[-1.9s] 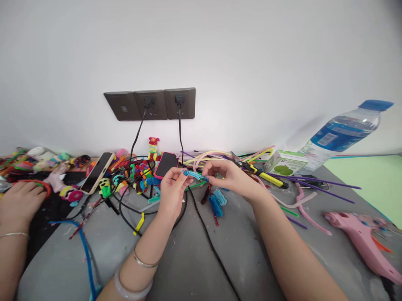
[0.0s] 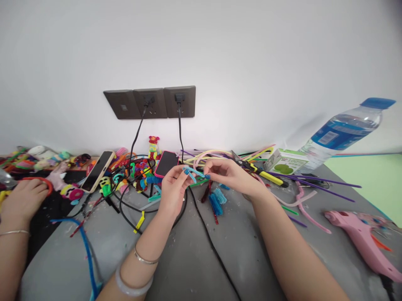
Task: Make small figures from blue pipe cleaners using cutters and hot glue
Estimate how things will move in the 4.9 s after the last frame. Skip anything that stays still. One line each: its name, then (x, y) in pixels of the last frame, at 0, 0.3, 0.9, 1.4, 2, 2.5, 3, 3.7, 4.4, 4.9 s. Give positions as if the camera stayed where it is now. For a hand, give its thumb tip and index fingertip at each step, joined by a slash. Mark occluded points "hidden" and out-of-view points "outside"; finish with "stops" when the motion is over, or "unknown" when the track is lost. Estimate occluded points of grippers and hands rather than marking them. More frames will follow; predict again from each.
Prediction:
light blue folded pipe cleaner: (194, 174) (199, 174) (196, 177) (202, 182) (209, 189) (211, 182) (206, 173) (206, 172) (199, 177) (201, 175)
left hand: (190, 169)/(186, 169) (203, 177)/(196, 176) (201, 176)/(196, 178) (209, 184)/(205, 186) (216, 196)/(211, 197) (215, 193)/(211, 193) (204, 183)/(203, 183) (204, 183)/(199, 179) (205, 183)/(204, 180) (205, 180)/(201, 178)
right hand: (204, 176)/(207, 178) (208, 171)/(210, 171) (205, 179)/(205, 176) (208, 178)/(207, 180) (211, 189)/(211, 189) (211, 185)/(212, 189) (205, 176)/(208, 180) (209, 169)/(211, 170) (203, 176)/(205, 178) (208, 171)/(210, 170)

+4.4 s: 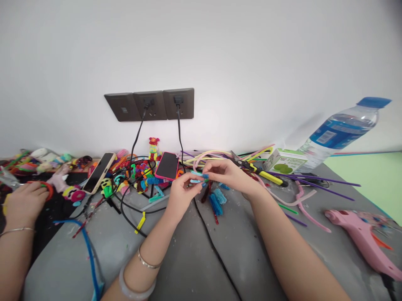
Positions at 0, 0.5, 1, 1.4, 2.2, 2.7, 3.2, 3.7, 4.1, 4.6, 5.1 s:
left hand: (205, 183)/(204, 181) (204, 180)/(201, 178) (204, 180)/(201, 177) (203, 181)/(202, 179) (202, 181)/(196, 176) (198, 175)/(196, 171) (198, 176)/(197, 170) (196, 174)/(194, 173) (197, 174)/(195, 173) (196, 173)/(193, 173) (195, 173)/(190, 174)
right hand: (202, 176)/(204, 178) (207, 171)/(210, 171) (206, 171)/(201, 169) (202, 173)/(198, 175) (200, 175)/(197, 178) (202, 173)/(201, 171) (202, 172)/(204, 172) (201, 173)/(205, 173) (201, 175)/(200, 174) (202, 175)/(201, 175) (202, 169)/(199, 167)

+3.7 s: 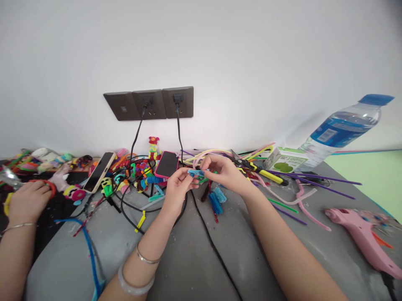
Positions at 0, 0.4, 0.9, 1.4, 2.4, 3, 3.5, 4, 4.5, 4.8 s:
light blue folded pipe cleaner: (195, 173) (195, 173) (196, 173) (196, 170) (202, 171) stops
left hand: (196, 173)/(194, 172) (196, 173)/(194, 172) (195, 172)/(193, 172) (194, 172)/(190, 173) (203, 179)/(198, 178) (204, 179)/(200, 177) (205, 181)/(201, 179) (203, 179)/(201, 176) (199, 175)/(199, 173) (199, 176)/(198, 172)
right hand: (200, 172)/(204, 172) (201, 174)/(199, 173) (202, 173)/(200, 173) (202, 168)/(198, 166) (203, 167)/(202, 165) (203, 169)/(200, 166) (203, 169)/(199, 164) (206, 165)/(199, 163) (206, 164)/(203, 165) (206, 163)/(205, 164)

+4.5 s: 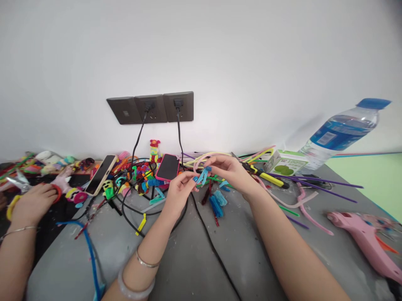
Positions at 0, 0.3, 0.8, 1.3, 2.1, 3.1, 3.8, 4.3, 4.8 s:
left hand: (199, 178)/(200, 176) (199, 179)/(198, 175) (196, 176)/(197, 175) (197, 179)/(194, 173) (199, 179)/(194, 175) (196, 180)/(198, 176) (191, 182)/(197, 182) stops

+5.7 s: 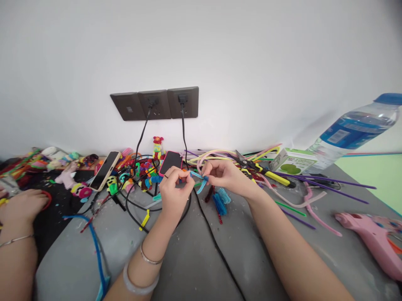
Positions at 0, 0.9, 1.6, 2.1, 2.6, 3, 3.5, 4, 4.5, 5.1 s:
light blue folded pipe cleaner: (202, 181) (212, 177) (215, 183) (214, 184) (213, 184) (212, 183) (204, 177) (205, 170) stops
left hand: (187, 175)/(189, 180) (196, 171)/(198, 171) (207, 186)/(207, 179) (205, 184)/(204, 180) (207, 185)/(204, 183) (205, 183)/(202, 183) (202, 180)/(198, 179) (204, 180)/(202, 172) (201, 177)/(198, 177) (200, 174)/(194, 175)
right hand: (204, 180)/(207, 180) (215, 173)/(218, 174) (216, 180)/(219, 180) (215, 181)/(217, 181) (215, 179)/(216, 180) (212, 178)/(215, 179) (206, 169)/(208, 170) (208, 162)/(210, 163) (206, 167)/(208, 167) (207, 167)/(208, 168)

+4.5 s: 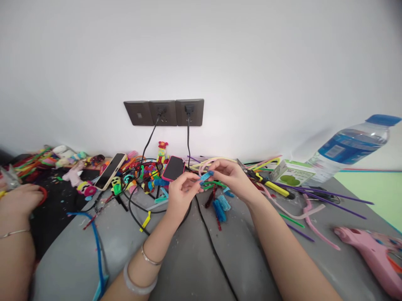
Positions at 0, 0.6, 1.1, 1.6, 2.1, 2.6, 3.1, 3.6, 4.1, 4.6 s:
light blue folded pipe cleaner: (205, 176) (204, 176) (206, 177) (208, 181) (211, 186) (215, 189) (213, 188) (207, 184) (209, 185) (210, 182)
left hand: (203, 182)/(199, 181) (202, 179)/(196, 179) (201, 179)/(197, 179) (207, 185)/(205, 180) (210, 188)/(208, 185) (210, 192)/(210, 187) (207, 191)/(209, 186) (208, 188)/(206, 182) (207, 187)/(207, 184) (204, 183)/(202, 181)
right hand: (208, 172)/(209, 173) (209, 173)/(210, 174) (213, 174)/(211, 173) (213, 177)/(216, 178) (222, 180)/(231, 185) (230, 182)/(233, 184) (218, 178)/(219, 179) (209, 184)/(213, 186) (210, 184)/(212, 185) (211, 185)/(212, 181)

